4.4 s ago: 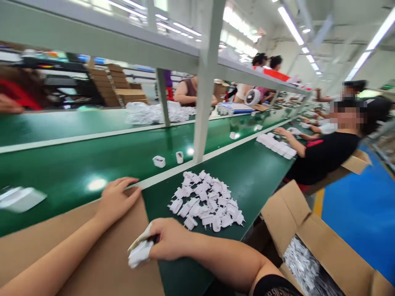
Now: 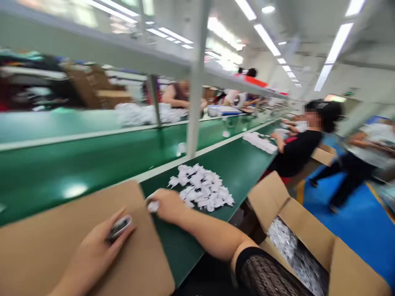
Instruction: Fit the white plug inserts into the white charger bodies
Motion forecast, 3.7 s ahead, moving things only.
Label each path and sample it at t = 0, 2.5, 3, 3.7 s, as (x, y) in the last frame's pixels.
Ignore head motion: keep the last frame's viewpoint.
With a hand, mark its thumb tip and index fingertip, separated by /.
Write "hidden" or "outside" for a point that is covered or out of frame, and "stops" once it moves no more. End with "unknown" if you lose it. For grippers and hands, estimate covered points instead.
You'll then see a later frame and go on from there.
white charger body: (181, 149) (181, 149) (128, 163) (129, 221)
white plug insert: (152, 206) hidden outside outside
white plug insert: hidden (151, 190) (166, 181) (159, 198)
right hand: (154, 208)/(147, 206) (153, 193)/(147, 186) (158, 180)/(160, 178) (133, 210)/(133, 201)

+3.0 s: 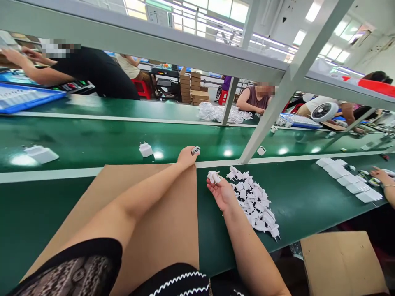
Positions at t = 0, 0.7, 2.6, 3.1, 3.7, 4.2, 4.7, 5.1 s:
white charger body: (195, 151) (190, 197) hidden hidden (144, 146) stops
white charger body: (262, 150) (262, 150) (262, 150) (262, 150) (262, 150) (205, 151) (187, 195) (186, 200)
white plug insert: (214, 177) (214, 187) hidden hidden (142, 141) stops
white plug insert: hidden hidden hidden (214, 180) (208, 183) (208, 182) (202, 188) (184, 198)
left hand: (198, 154)/(198, 151) (190, 204)/(189, 197) unknown
right hand: (212, 176)/(213, 174) (190, 192)/(192, 185) (223, 187)/(226, 179) (220, 184)/(221, 177) (213, 186)/(213, 176) (206, 181)/(207, 179) (197, 188)/(201, 183) (190, 198)/(183, 193)

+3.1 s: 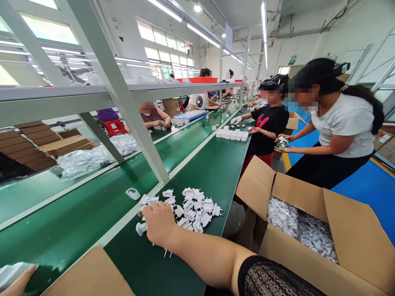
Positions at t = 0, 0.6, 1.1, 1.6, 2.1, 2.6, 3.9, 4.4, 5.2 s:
white charger body: (133, 193) (133, 193) (91, 218) outside outside outside outside stops
white plug insert: (141, 228) (133, 241) (125, 244) (115, 263) outside outside hidden hidden outside
right hand: (148, 227)/(144, 218) (136, 241)/(128, 231) (107, 254)/(117, 245) (95, 280)/(106, 262) outside (104, 293)/outside outside/(117, 290) unknown

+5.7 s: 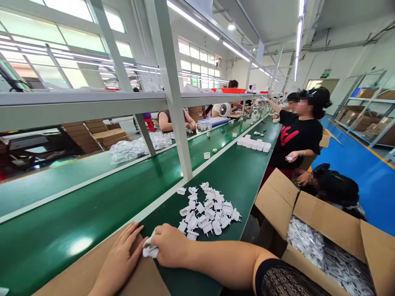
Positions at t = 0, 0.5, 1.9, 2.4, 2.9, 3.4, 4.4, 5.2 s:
white charger body: (207, 155) (207, 155) (207, 155) (207, 155) (207, 155) (207, 155) (142, 195) outside
white plug insert: (150, 249) (151, 254) (147, 260) (175, 209) hidden hidden (185, 214) (137, 253)
small circuit board: (215, 150) (215, 150) (215, 150) (215, 150) (215, 150) (197, 160) (225, 154) (225, 154)
right hand: (154, 253)/(151, 248) (156, 256)/(152, 254) (150, 265)/(150, 260) (171, 209)/(168, 202) (202, 171)/(202, 166) (196, 165)/(199, 163) (178, 218)/(179, 209) (126, 261)/(133, 243)

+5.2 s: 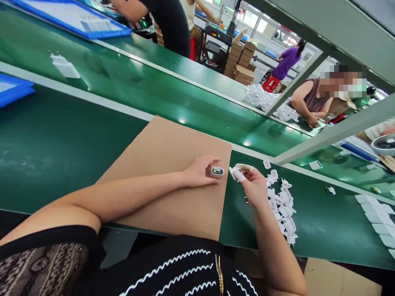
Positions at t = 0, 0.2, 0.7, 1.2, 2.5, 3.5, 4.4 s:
white charger body: (217, 171) (213, 172) (209, 170) (207, 170) (203, 167) (207, 168) hidden
white plug insert: (237, 173) (228, 169) (225, 170) (223, 169) (210, 169) (214, 170) hidden
left hand: (219, 180)/(219, 166) (217, 180)/(220, 172) (214, 182)/(223, 166) (212, 183)/(224, 168) (214, 180)/(208, 176) (215, 180)/(207, 177) unknown
right hand: (234, 171)/(236, 165) (227, 167)/(229, 162) (227, 169)/(230, 165) (226, 168)/(229, 163) (220, 175)/(213, 170) (220, 176)/(213, 172) (256, 168)/(255, 162)

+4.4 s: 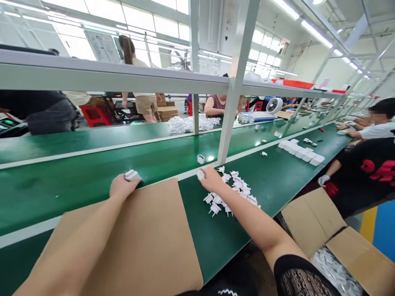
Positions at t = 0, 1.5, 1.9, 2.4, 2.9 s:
white charger body: (201, 160) (163, 216) (164, 214) (160, 218) (159, 218)
white plug insert: (201, 174) (183, 204) (171, 205) (168, 211) (169, 212)
right hand: (201, 179)/(199, 174) (177, 205)/(181, 194) (168, 209)/(171, 199) (173, 207)/(165, 208) (175, 206)/(167, 209)

